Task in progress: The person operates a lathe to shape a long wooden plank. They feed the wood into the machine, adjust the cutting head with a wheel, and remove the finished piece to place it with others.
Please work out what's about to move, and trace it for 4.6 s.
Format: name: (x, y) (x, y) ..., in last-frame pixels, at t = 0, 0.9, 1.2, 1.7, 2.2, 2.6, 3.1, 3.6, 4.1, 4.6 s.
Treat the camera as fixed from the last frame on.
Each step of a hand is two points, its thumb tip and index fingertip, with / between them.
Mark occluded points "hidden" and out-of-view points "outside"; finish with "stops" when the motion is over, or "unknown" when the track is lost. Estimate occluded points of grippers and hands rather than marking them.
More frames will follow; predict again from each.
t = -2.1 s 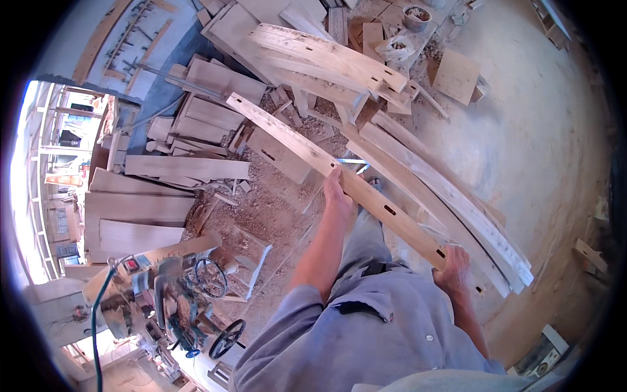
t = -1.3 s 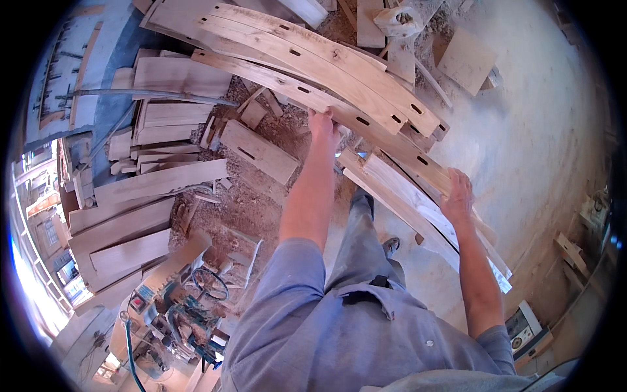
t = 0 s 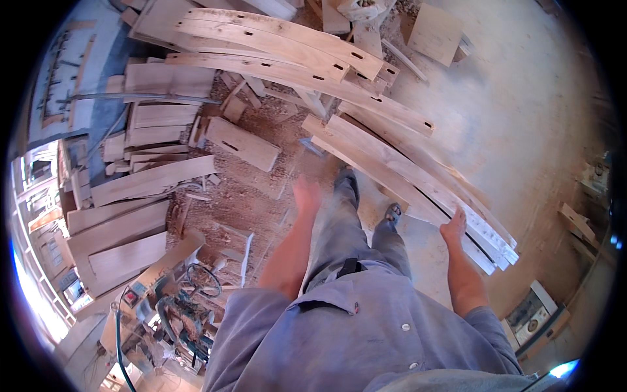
curved wooden plank with pencil marks: (397, 186) (407, 190) (413, 244) (384, 268) (354, 275) (333, 285) (284, 262) (194, 208) (150, 174) (182, 190)
left hand: (314, 183)/(303, 173) (356, 292)/(352, 287) (407, 283)/(407, 274) (398, 317)/(399, 309) (368, 328)/(378, 316) (340, 334)/(347, 320) (283, 323)/(288, 308) (178, 360)/(153, 326) (135, 288)/(101, 288) (160, 327)/(160, 332)
right hand: (447, 225)/(459, 203) (455, 244)/(460, 226) (439, 305)/(445, 288) (440, 325)/(444, 321) (435, 322)/(441, 317) (429, 327)/(432, 316) (388, 314)/(387, 298) (290, 304)/(280, 288) (93, 283)/(94, 220) (128, 136)/(119, 142)

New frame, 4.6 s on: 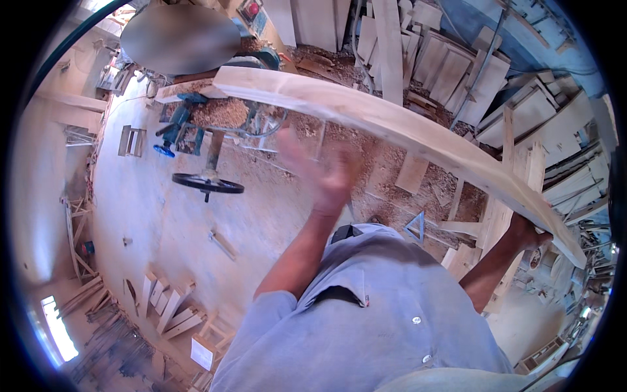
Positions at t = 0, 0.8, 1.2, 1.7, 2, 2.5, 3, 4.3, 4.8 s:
curved wooden plank with pencil marks: (431, 139) (362, 109) (352, 103) (370, 116) (352, 96) (340, 94) (331, 93) (321, 84) (323, 83)
left hand: (347, 146)/(306, 124) (274, 91)/(281, 88) (263, 91)/(264, 92) (231, 95)/(225, 79) (252, 92)/(238, 80) (265, 92)/(247, 81) (236, 95)/(227, 86) (134, 121)/(135, 124) (143, 116)/(148, 118)
right hand: (550, 235)/(549, 209) (492, 161)/(485, 164) (469, 138)/(462, 142) (468, 128)/(460, 132) (474, 134)/(464, 135) (447, 121)/(441, 123) (395, 101)/(393, 100) (379, 87)/(380, 89) (381, 97)/(378, 95)

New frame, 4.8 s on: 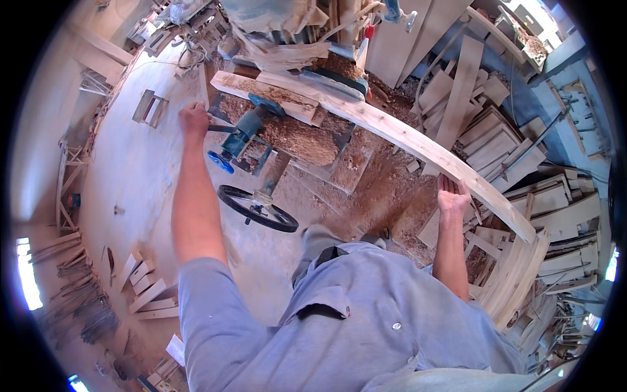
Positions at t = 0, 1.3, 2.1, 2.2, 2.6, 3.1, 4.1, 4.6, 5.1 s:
curved wooden plank with pencil marks: (411, 141) (232, 90) (319, 89) (329, 94) (339, 102) (351, 108) (313, 96) (313, 96) (371, 117)
short dark clamp lever: (217, 128) (230, 132) (230, 136) (231, 138) (258, 159) (235, 137) (234, 138) (235, 135) (222, 136)
left hand: (202, 101)/(206, 104) (193, 128)/(194, 122) (283, 76)/(285, 70) (286, 78)/(291, 73) (285, 80)/(294, 73) (284, 75)/(292, 70) (200, 112)/(216, 113) (202, 118)/(217, 118) (158, 111)/(173, 101)
right hand: (461, 179)/(455, 173) (215, 113)/(214, 132) (215, 115)/(209, 129) (218, 118)/(212, 128) (253, 151)/(265, 148) (214, 114)/(218, 115) (235, 126)/(238, 123) (404, 180)/(403, 181) (446, 154)/(445, 147)

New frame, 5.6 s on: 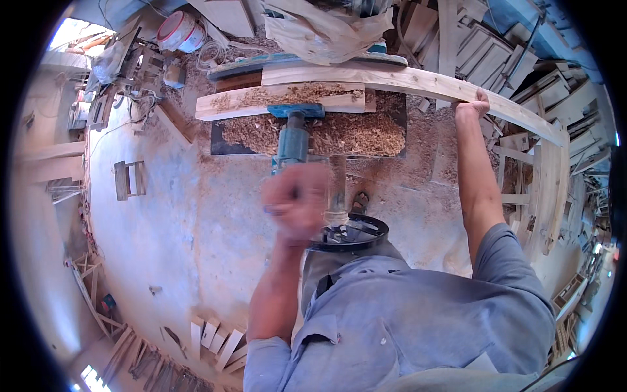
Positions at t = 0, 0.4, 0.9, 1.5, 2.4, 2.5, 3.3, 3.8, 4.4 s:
curved wooden plank with pencil marks: (421, 81) (424, 83) (423, 83) (394, 75) (389, 79) (390, 80) (393, 82) (368, 73) (388, 78)
short dark clamp lever: (293, 186) (270, 174) (258, 181) (258, 181) (242, 185) (243, 186) (354, 180) (335, 178) (301, 182)
left hand: (294, 170)/(302, 174) (242, 149)/(244, 141) (264, 73)/(250, 60) (281, 66)/(283, 54) (277, 82)/(280, 68) (276, 83)/(279, 69) (284, 81)/(284, 70) (282, 81)/(282, 70) (285, 85)/(289, 71)
right hand: (478, 88)/(475, 85) (477, 89)/(474, 85) (479, 90)/(475, 88) (374, 178)/(371, 159) (238, 190)/(263, 170) (246, 187)/(268, 166) (407, 183)/(403, 176) (306, 224)/(312, 223) (299, 172)/(281, 185)

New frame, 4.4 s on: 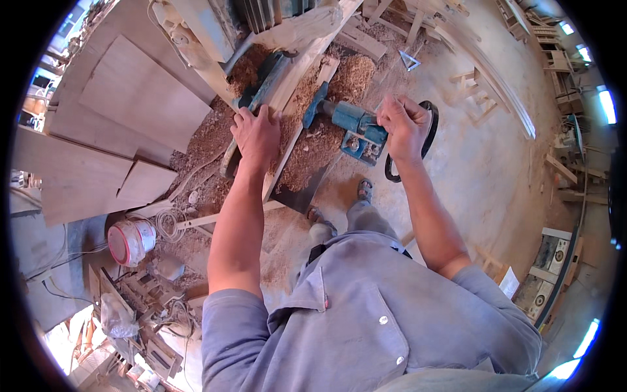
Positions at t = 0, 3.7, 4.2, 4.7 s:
curved wooden plank with pencil marks: (323, 37) (336, 20) stops
large black handwheel: (411, 142) (394, 159) stops
left hand: (278, 114)/(266, 109) (372, 195)/(371, 193) stops

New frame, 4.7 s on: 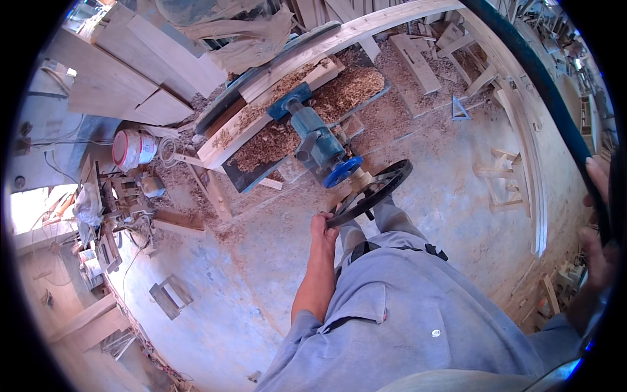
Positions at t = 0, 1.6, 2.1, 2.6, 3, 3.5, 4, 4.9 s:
long dark teal feed lever: (547, 88) hidden hidden hidden (436, 83) (445, 74) (498, 65) (567, 72)

